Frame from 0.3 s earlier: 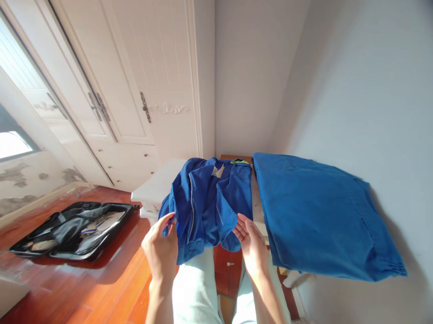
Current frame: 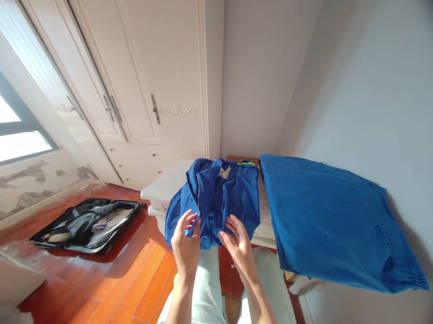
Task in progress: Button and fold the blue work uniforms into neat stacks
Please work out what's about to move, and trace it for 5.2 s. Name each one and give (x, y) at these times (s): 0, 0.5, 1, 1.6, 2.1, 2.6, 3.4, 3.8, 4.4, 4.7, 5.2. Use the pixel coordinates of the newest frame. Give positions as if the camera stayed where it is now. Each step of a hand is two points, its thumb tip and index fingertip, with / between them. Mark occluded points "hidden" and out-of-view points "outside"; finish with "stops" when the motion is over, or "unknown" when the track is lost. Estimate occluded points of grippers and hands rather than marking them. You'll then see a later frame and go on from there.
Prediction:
left hand: (198, 220)/(192, 212) (212, 232)/(213, 216) (214, 233)/(215, 217) (209, 227)/(216, 237) (214, 227)/(210, 245) (214, 231)/(212, 244) (217, 231)/(218, 238) (211, 227)/(213, 243) (212, 231)/(214, 240) (214, 230)/(216, 233) (212, 241)/(214, 239)
right hand: (224, 232)/(230, 216) (220, 227)/(227, 218) (219, 225)/(219, 220) (220, 224)/(219, 221) (221, 227)/(220, 223) (225, 228)/(227, 220) (226, 235)/(218, 227) (223, 233)/(220, 220) (216, 227)/(212, 217) (218, 228)/(211, 220) (220, 223)/(214, 219)

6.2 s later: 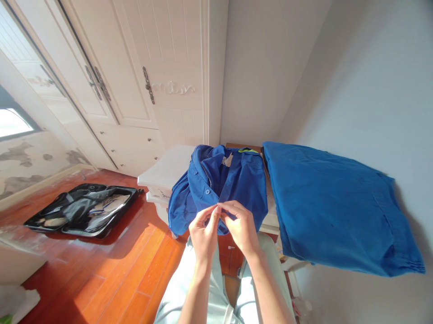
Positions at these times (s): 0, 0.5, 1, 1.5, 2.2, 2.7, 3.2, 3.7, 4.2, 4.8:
left hand: (219, 209)/(217, 205) (216, 209)/(214, 206) (215, 210)/(213, 207) (216, 210)/(209, 207) (217, 210)/(210, 208) (219, 211)/(213, 208) (218, 210)/(212, 208) (218, 211)/(214, 209) (219, 214)/(220, 214) (216, 212)/(219, 215)
right hand: (222, 211)/(214, 204) (223, 211)/(219, 207) (221, 213)/(218, 211) (221, 211)/(219, 209) (225, 211)/(224, 207) (223, 212)/(222, 206) (222, 216)/(222, 207) (222, 216)/(219, 207) (226, 215)/(218, 204) (226, 212)/(221, 202)

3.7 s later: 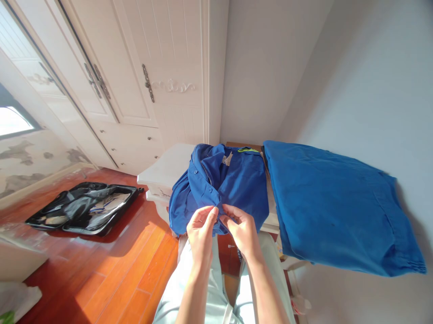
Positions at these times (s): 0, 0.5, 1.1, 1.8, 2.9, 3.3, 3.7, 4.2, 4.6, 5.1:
left hand: (217, 210)/(213, 208) (218, 213)/(219, 213) (215, 211)/(218, 214) (219, 210)/(218, 212) (226, 215)/(222, 210) (218, 213)/(216, 210) (223, 217)/(224, 215) (223, 219)/(221, 220) (222, 220)/(221, 222) (199, 211)/(195, 209)
right hand: (221, 215)/(219, 206) (225, 214)/(218, 203) (225, 211)/(220, 200) (227, 212)/(223, 208) (230, 209)/(224, 213) (229, 208)/(226, 214) (229, 207)/(227, 213) (228, 211)/(225, 217) (229, 212)/(226, 216) (232, 218)/(229, 219)

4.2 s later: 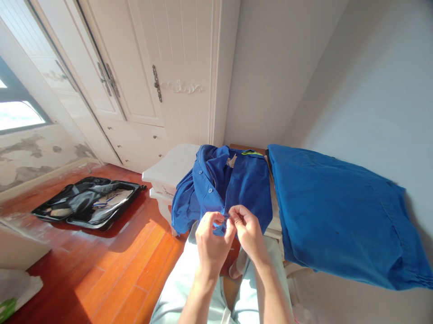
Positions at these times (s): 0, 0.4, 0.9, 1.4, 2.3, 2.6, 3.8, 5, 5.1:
left hand: (227, 220)/(224, 221) (226, 221)/(224, 223) (203, 211)/(198, 209) (211, 199)/(207, 195) (232, 185)/(232, 183) (230, 185)/(232, 185) (230, 189)/(233, 188) (227, 188)/(230, 187) (227, 189)/(230, 187)
right hand: (232, 213)/(229, 218) (233, 213)/(230, 217) (235, 220)/(232, 220) (219, 195)/(228, 187) (233, 188)/(238, 178) (238, 188)/(239, 178) (239, 187)/(242, 180) (232, 192)/(238, 181) (232, 192)/(239, 181)

